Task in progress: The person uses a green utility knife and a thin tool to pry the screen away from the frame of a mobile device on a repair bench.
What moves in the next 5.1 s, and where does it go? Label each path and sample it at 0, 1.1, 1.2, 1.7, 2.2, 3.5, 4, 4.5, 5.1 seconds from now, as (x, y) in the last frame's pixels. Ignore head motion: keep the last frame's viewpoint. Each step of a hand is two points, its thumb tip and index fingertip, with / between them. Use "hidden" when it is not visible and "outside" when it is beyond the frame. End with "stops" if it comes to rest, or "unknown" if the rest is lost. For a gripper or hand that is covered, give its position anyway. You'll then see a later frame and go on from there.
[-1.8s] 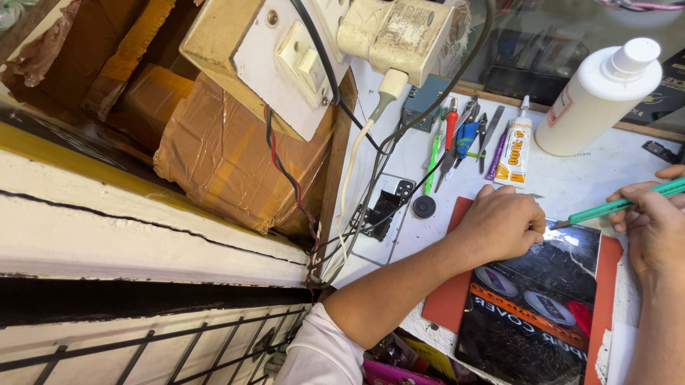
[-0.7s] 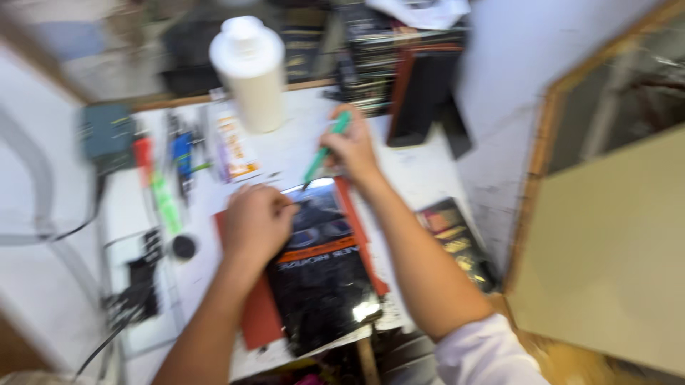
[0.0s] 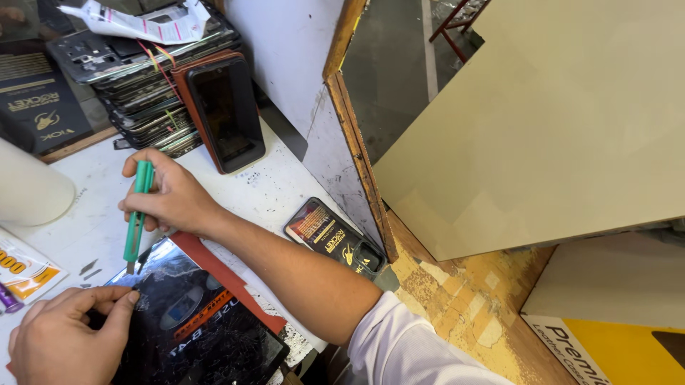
green utility knife: (138, 214) (118, 214) (118, 210) (114, 214) (120, 222) (131, 203) (158, 188) (150, 185) (129, 205)
left hand: (131, 301)/(120, 298) (114, 296)/(105, 297) (113, 293)/(103, 295) (118, 292)/(111, 295) (100, 290)/(91, 289) (117, 290)/(115, 293) (123, 304)/(115, 295) (77, 293)/(67, 282) (59, 283)/(52, 278)
right hand: (124, 202)/(126, 175) (103, 204)/(104, 173) (104, 200)/(105, 170) (97, 210)/(104, 180) (105, 217)/(111, 190) (124, 192)/(126, 166) (157, 185)/(156, 158) (142, 176)/(144, 152) (120, 195)/(122, 168)

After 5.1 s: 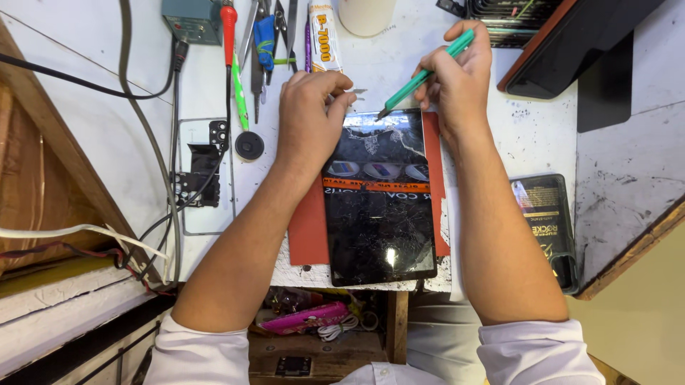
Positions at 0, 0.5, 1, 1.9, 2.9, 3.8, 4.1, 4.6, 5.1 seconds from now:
green utility knife: (427, 72) (417, 79) (417, 83) (419, 87) (418, 86) (422, 70) (414, 64) (414, 54) (431, 72)
left hand: (348, 97)/(348, 90) (357, 96)/(358, 89) (368, 136)/(373, 123) (367, 134)/(379, 129) (369, 132)/(379, 122) (373, 112)/(367, 103) (362, 108)/(352, 109) (349, 107)/(336, 107) (365, 122)/(358, 107)
right hand: (432, 58)/(453, 34) (418, 67)/(440, 38) (416, 68)/(441, 45) (419, 72)/(439, 50) (420, 68)/(439, 50) (429, 54)/(457, 33) (431, 53)/(447, 23) (432, 42)/(454, 9) (431, 48)/outside

